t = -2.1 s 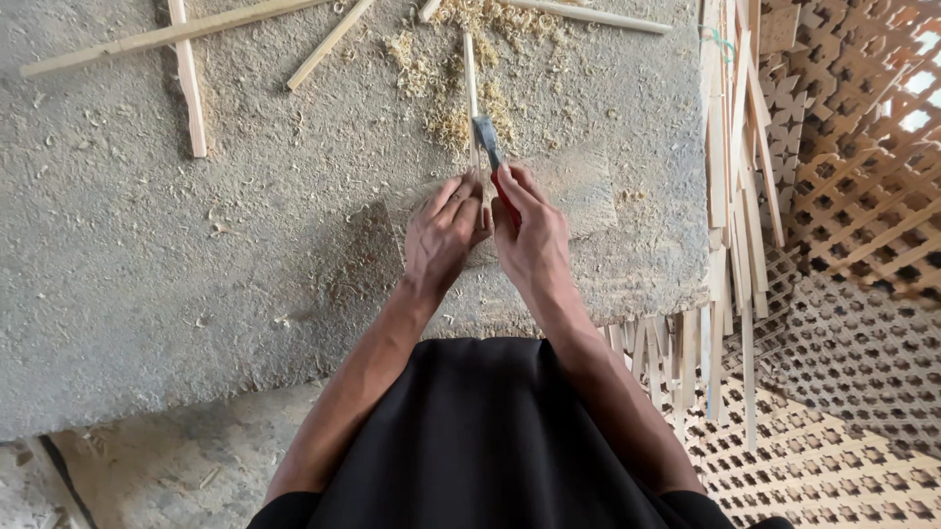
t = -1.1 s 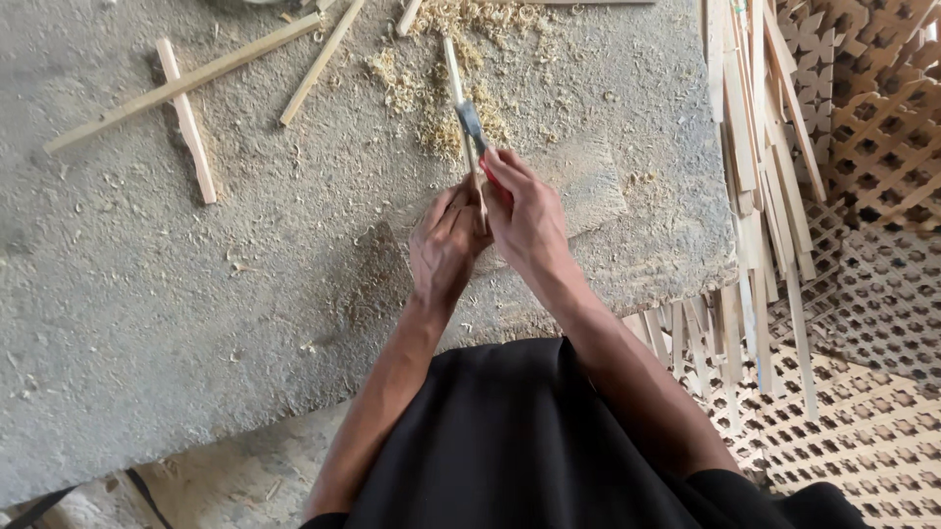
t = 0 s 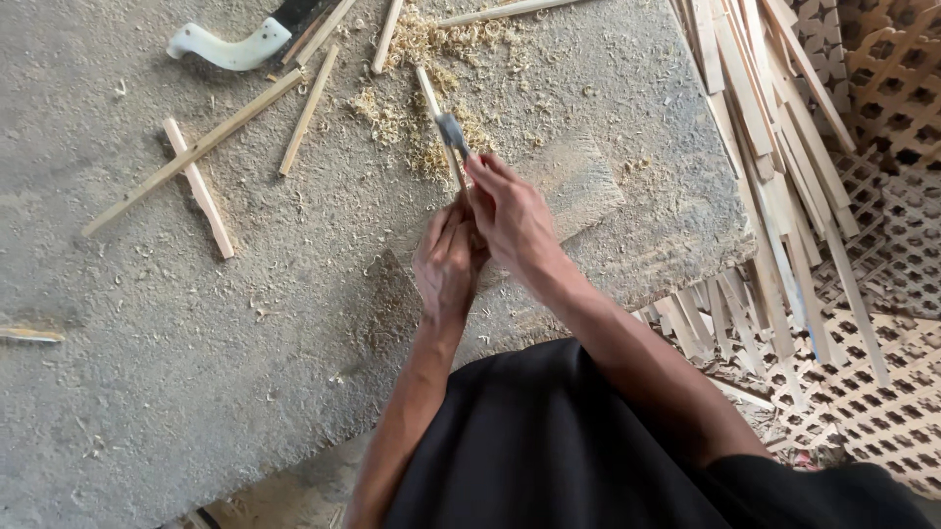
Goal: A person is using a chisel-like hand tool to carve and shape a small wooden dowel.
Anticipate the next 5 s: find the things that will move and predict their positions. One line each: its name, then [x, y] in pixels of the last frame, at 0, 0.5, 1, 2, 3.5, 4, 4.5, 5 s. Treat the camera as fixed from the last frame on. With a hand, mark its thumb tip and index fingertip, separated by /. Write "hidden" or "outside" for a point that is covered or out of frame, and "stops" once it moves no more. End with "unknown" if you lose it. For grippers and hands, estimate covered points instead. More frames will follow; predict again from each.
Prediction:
red-handled chisel: [465, 154] [455, 141] [454, 145] [445, 118] [434, 94] [469, 145] [462, 166] [458, 171]
pale rounded wooden dowel: [448, 154] [449, 156] [453, 158] [448, 160] [449, 158] [450, 160] [447, 176] [451, 173]
left hand: [481, 231]/[470, 227] [480, 222]/[474, 230] [491, 227]/[476, 223] [479, 228]/[473, 225] [487, 223]/[470, 206] [508, 261]/[495, 216] [504, 262]/[485, 238] [501, 243]/[488, 231]
right hand: [477, 194]/[463, 164] [463, 177]/[448, 142] [469, 182]/[453, 149] [458, 148]/[439, 120] [444, 112]/[431, 93] [487, 170]/[474, 144] [476, 193]/[466, 163] [468, 202]/[460, 172]

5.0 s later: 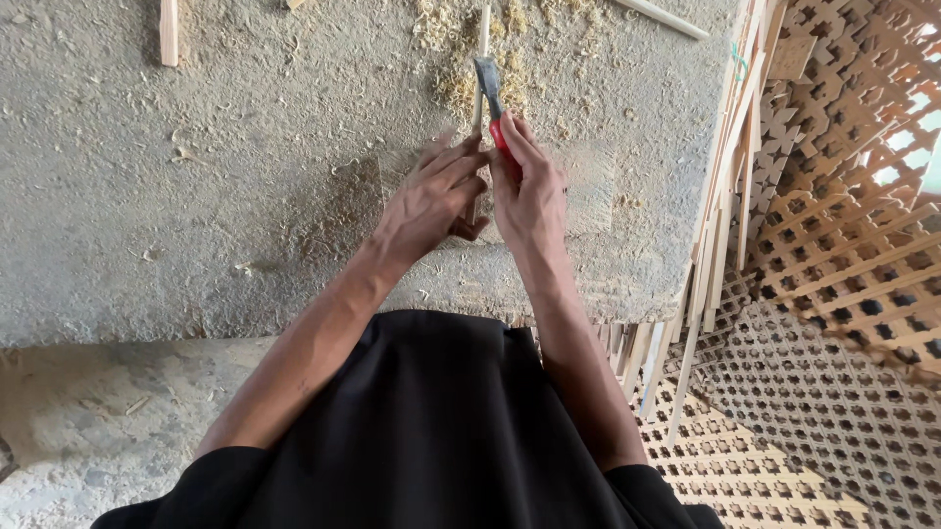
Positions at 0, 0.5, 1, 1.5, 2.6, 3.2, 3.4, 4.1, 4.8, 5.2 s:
red-handled chisel: [497, 118] [495, 110] [495, 108] [492, 110] [496, 93] [495, 101] [494, 96] [493, 68] [489, 103] [495, 104]
left hand: [489, 211]/[483, 193] [476, 199]/[483, 181] [480, 215]/[482, 181] [479, 228]/[479, 180] [482, 218]/[477, 186] [492, 224]/[487, 188] [491, 223]/[490, 182] [484, 207]/[490, 178] [485, 208]/[476, 179] [489, 213]/[479, 185]
right hand: [491, 155]/[497, 119] [492, 144]/[500, 113] [492, 138]/[499, 106] [488, 144]/[494, 108] [500, 127]/[502, 93] [501, 134]/[496, 96] [498, 132]/[498, 93] [498, 93]/[497, 68] [491, 144]/[495, 102] [502, 138]/[498, 102]

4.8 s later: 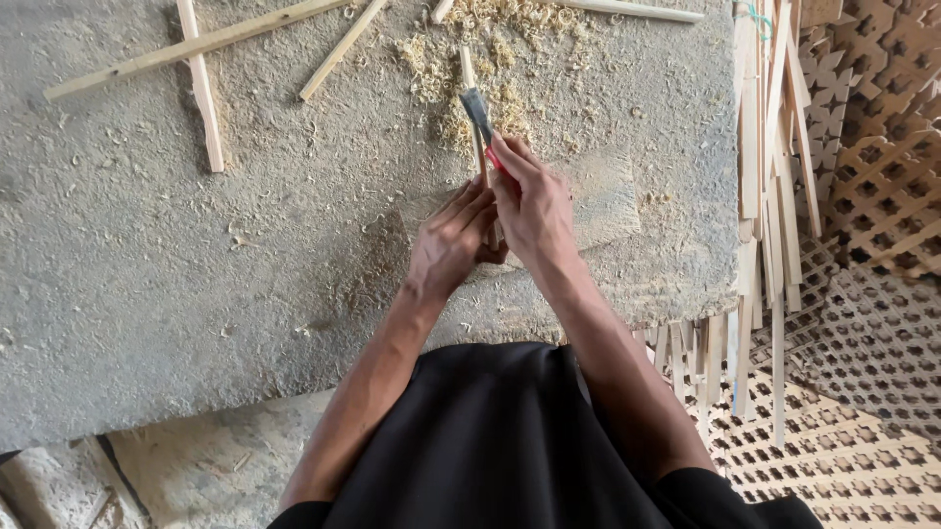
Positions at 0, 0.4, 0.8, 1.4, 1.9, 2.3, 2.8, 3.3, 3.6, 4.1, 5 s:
red-handled chisel: [488, 141] [495, 140] [493, 134] [490, 123] [492, 130] [488, 114] [491, 134] [492, 105] [501, 151] [492, 132] [502, 153]
left hand: [509, 233]/[496, 208] [514, 238]/[499, 213] [518, 238]/[503, 211] [514, 236]/[504, 211] [521, 257]/[508, 212] [521, 239]/[506, 210] [520, 244]/[515, 206] [518, 250]/[509, 215] [512, 244]/[514, 212] [512, 261]/[511, 217] [506, 239]/[515, 212]
right hand: [497, 177]/[494, 138] [507, 169]/[497, 136] [503, 167]/[494, 131] [503, 151]/[494, 117] [505, 162]/[497, 127] [499, 145]/[491, 111] [508, 171]/[497, 134] [504, 136]/[495, 104] [514, 178]/[504, 145] [504, 165]/[495, 129] [512, 187]/[505, 154]

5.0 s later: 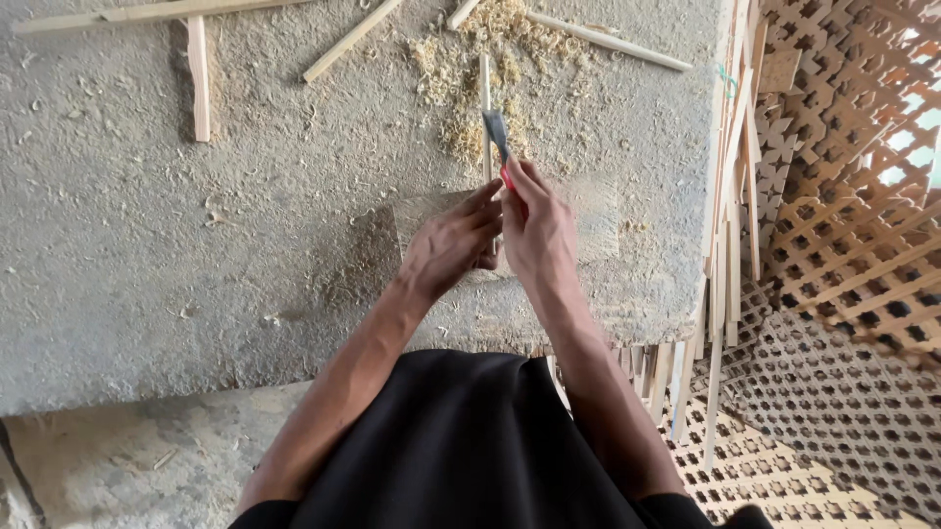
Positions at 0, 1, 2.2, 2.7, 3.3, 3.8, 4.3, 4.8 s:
red-handled chisel: [506, 162] [504, 142] [598, 291] [558, 329] [567, 307] stops
pale rounded wooden dowel: [488, 154] [488, 147] [469, 160] [467, 154] [388, 141] [419, 153] [500, 157] [489, 161]
pale slender wooden dowel: [609, 41] [609, 41] [609, 41] [609, 41] [609, 41] outside [505, 157] [493, 159]
left hand: [492, 247]/[504, 221] [503, 258]/[491, 233] [456, 265]/[436, 226] [459, 251]/[438, 229] [441, 260]/[433, 236] [449, 276]/[440, 256] [503, 265]/[491, 245] [498, 260]/[477, 241]
right hand: [509, 197]/[505, 163] [505, 175]/[503, 141] [601, 333]/[615, 286] [583, 359]/[565, 326] [680, 118]/[687, 71] [652, 81]/[660, 32] [511, 231]/[513, 195] [490, 229]/[492, 204]

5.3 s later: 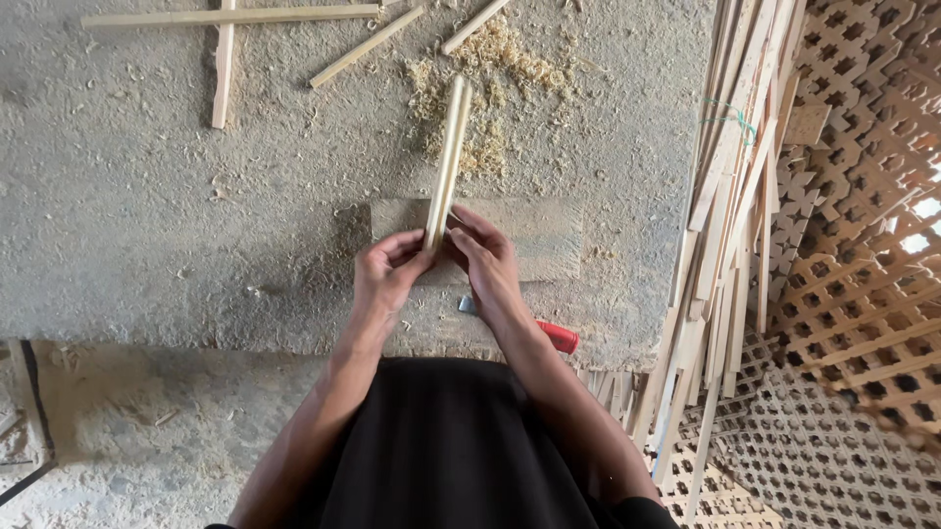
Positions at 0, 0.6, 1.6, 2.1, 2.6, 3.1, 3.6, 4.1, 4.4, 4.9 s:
red-handled chisel: [526, 325] [526, 325] [526, 325] [526, 325] [526, 325] [526, 325] [515, 325] [517, 325] [524, 345] [506, 278]
pale rounded wooden dowel: [443, 165] [526, 80] [504, 141] [494, 146] [538, 118] [488, 81] stops
pale slender wooden dowel: [453, 166] [538, 92] [515, 144] [502, 153] [524, 127] [567, 116] stops
tan wooden stick: [478, 22] [478, 22] [512, 130] [489, 141] [513, 108] [446, 107] [458, 144] [461, 172] [473, 187] [438, 175]
left hand: [439, 251]/[425, 233] [395, 142]/[396, 144] [448, 198]/[440, 191] [446, 229]/[432, 215] [451, 183]/[448, 180] [437, 191]/[445, 190] [462, 248]/[450, 235] [424, 181]/[439, 168] [446, 149]/[451, 150] [444, 258]/[433, 197]
right hand: [449, 226]/[454, 201] [501, 151]/[506, 137] [459, 194]/[468, 179] [454, 207]/[462, 188] [491, 175]/[494, 160] [518, 291]/[535, 249] [510, 347]/[513, 315] [524, 346]/[518, 316] [528, 367]/[525, 334] [500, 324]/[517, 268]

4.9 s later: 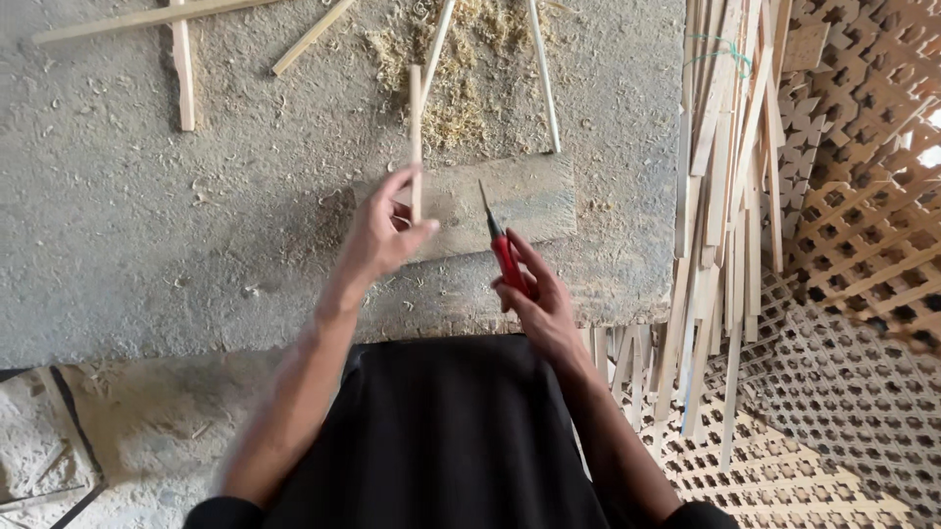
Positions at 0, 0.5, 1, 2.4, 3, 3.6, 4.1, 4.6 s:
red-handled chisel: [500, 241] [481, 177] [465, 178] [480, 179] [447, 168] stops
tan wooden stick: [416, 145] [445, 168] [422, 148] [438, 158] [434, 158] [437, 156] stops
left hand: [435, 230]/[416, 170] [475, 269]/[463, 207] [464, 239]/[459, 194] [458, 212]/[449, 185] [447, 214]/[447, 186] [440, 220]/[442, 184] [438, 208]/[446, 183] [431, 215]/[442, 182]
right hand: [500, 290]/[510, 231] [486, 211]/[486, 168] [474, 206]/[468, 173] [487, 218]/[488, 179] [459, 204]/[447, 169] [459, 204]/[441, 167] [451, 216]/[439, 172] [451, 211]/[438, 168]

